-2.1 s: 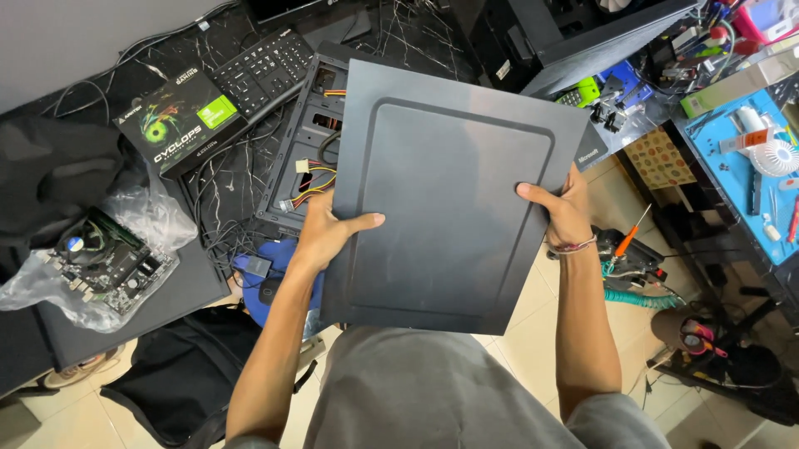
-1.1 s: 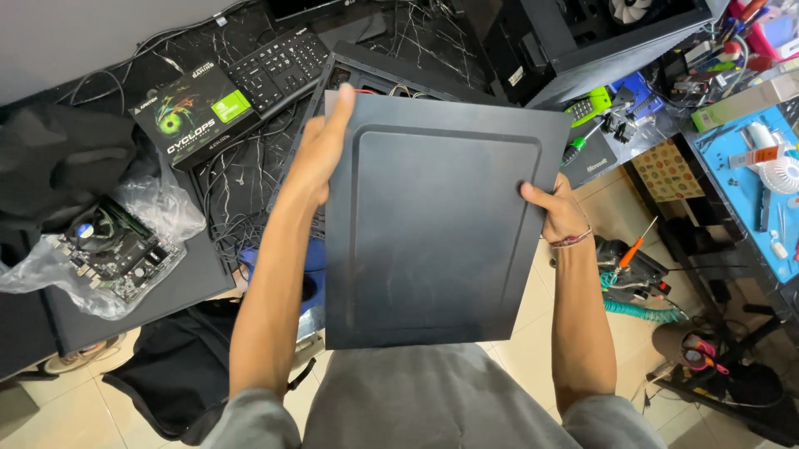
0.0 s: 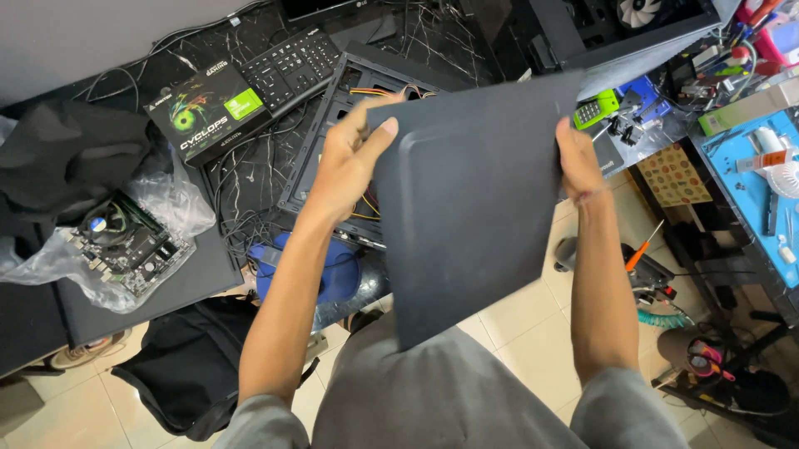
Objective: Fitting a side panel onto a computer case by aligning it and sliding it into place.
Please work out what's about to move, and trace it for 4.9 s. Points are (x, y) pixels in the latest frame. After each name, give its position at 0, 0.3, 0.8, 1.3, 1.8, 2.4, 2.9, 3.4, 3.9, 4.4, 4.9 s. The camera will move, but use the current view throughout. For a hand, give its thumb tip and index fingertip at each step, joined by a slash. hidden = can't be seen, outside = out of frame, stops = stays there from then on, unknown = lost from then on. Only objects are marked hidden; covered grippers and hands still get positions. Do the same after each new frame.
dark gray computer case side panel: (472, 206) (501, 214) (475, 250) (471, 243) (468, 251) (488, 241) (503, 189) (477, 247) (461, 249) (459, 251) (453, 248)
left hand: (388, 120)/(403, 99) (408, 138)/(425, 90) (356, 95)/(394, 151) (377, 95)/(403, 142) (318, 93)/(383, 143) (342, 102)/(399, 93) (402, 88)/(418, 135) (459, 147)/(451, 186) (439, 145)/(430, 183) (436, 162)/(439, 155) (424, 163)/(421, 166)
right hand: (553, 109)/(531, 137) (535, 80)/(542, 124) (459, 120)/(465, 166) (469, 114)/(451, 158) (463, 123)/(462, 168) (497, 113)/(485, 155) (625, 78)/(581, 103) (472, 123)/(496, 174) (464, 144)/(480, 184) (452, 161)/(447, 166) (445, 170)/(470, 173)

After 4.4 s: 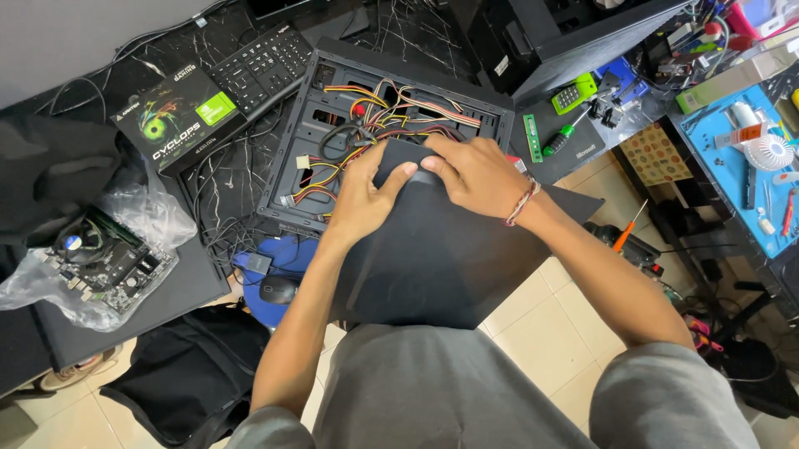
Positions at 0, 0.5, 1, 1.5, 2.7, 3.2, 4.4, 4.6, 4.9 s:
left hand: (414, 160)/(416, 153) (402, 162)/(399, 165) (403, 178)/(399, 202) (404, 182)/(398, 206) (389, 169)/(399, 178) (395, 175)/(392, 178) (389, 179)/(393, 196) (399, 178)/(402, 202) (407, 187)/(410, 216)
right hand: (431, 158)/(426, 163) (425, 167)/(450, 169) (414, 208)/(436, 207) (411, 209)/(439, 201) (401, 159)/(437, 178) (398, 164)/(440, 176) (401, 186)/(433, 192) (419, 196)/(453, 198) (425, 204)/(464, 195)

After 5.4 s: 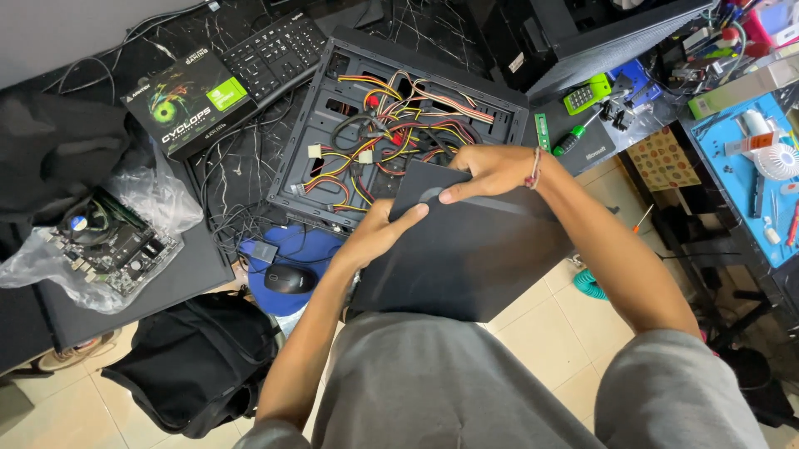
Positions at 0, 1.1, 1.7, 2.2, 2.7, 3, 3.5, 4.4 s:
dark gray computer case side panel: (457, 249) (431, 217) (404, 191) (398, 149) (400, 163) (397, 162) (402, 149) (403, 139)
left hand: (428, 197)/(420, 220) (362, 132)/(370, 146) (324, 118)/(317, 113) (339, 54)/(332, 80) (403, 58)/(393, 78) (408, 65)/(397, 82) (418, 53)/(407, 67) (411, 55)/(400, 68)
right hand: (439, 199)/(479, 193) (501, 121)/(532, 87) (517, 109)/(538, 95) (538, 142)/(528, 149) (504, 122)/(531, 90) (493, 127)/(512, 92) (529, 111)/(515, 114) (517, 88)/(502, 102)

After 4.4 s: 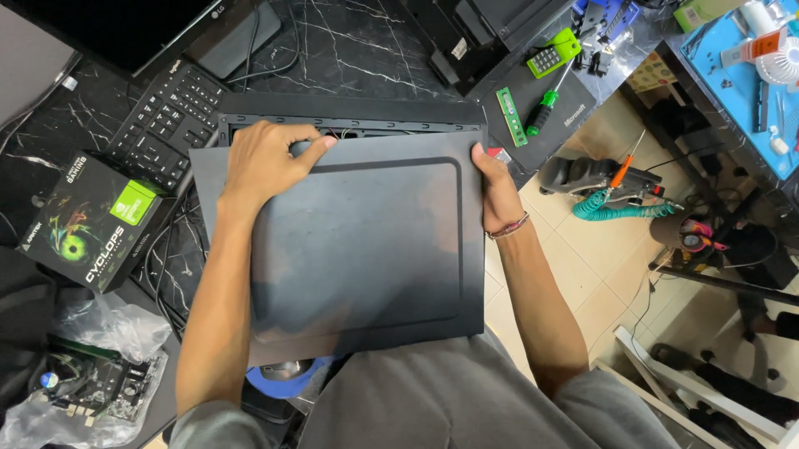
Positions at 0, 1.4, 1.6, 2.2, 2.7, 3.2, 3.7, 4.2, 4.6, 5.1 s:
dark gray computer case side panel: (352, 244) (349, 252) (350, 253) (353, 256) (355, 255) (364, 237) (354, 229) (358, 230) (359, 236) (352, 229)
left hand: (327, 140)/(319, 156) (322, 146)/(314, 160) (324, 148)/(317, 161) (327, 146)/(319, 162) (334, 143)/(322, 164) (244, 144)/(219, 117) (255, 161)/(210, 122) (267, 172)/(216, 131) (311, 105)/(282, 69) (327, 106)/(290, 73)
right hand: (468, 141)/(454, 155) (468, 151)/(447, 174) (466, 161)/(446, 165) (441, 192)/(442, 162) (447, 200)/(450, 170) (458, 177)/(482, 145) (444, 165)/(488, 123) (445, 167)/(490, 122) (443, 73)/(438, 69) (424, 79)/(426, 88)

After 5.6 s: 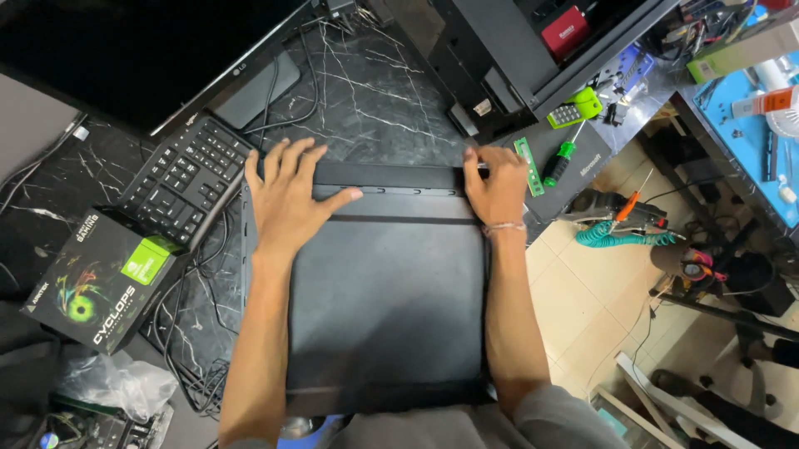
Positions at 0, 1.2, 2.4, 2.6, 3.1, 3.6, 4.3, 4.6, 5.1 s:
left hand: (361, 193)/(324, 149) (314, 188)/(267, 149) (375, 205)/(350, 151) (376, 204)/(333, 145) (322, 158)/(310, 142) (320, 154)/(297, 161) (320, 149)/(304, 157) (320, 142)/(304, 154) (324, 150)/(304, 161)
right hand: (469, 149)/(470, 161) (506, 169)/(492, 158) (440, 141)/(445, 147) (430, 148)/(436, 158) (418, 153)/(425, 158) (390, 172)/(407, 168) (392, 164)/(409, 171) (393, 158)/(414, 172) (410, 153)/(420, 170)

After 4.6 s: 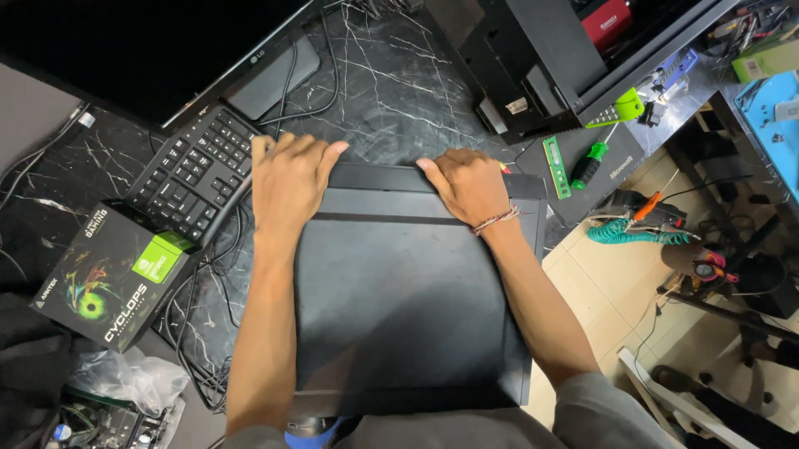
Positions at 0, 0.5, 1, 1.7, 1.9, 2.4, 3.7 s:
dark gray computer case side panel: (402, 303) (402, 303) (398, 301) (399, 317) (396, 318) (401, 326) (399, 358)
left hand: (345, 147)/(326, 157) (350, 156)/(326, 166) (432, 181)/(403, 170) (424, 290)/(394, 241) (416, 294)/(387, 253) (385, 337)/(342, 305) (286, 437)/(256, 417)
right hand: (421, 164)/(441, 178) (440, 160)/(448, 176) (504, 160)/(508, 180) (463, 258)/(476, 213) (465, 264)/(481, 220) (461, 319)/(487, 277) (479, 422)/(517, 406)

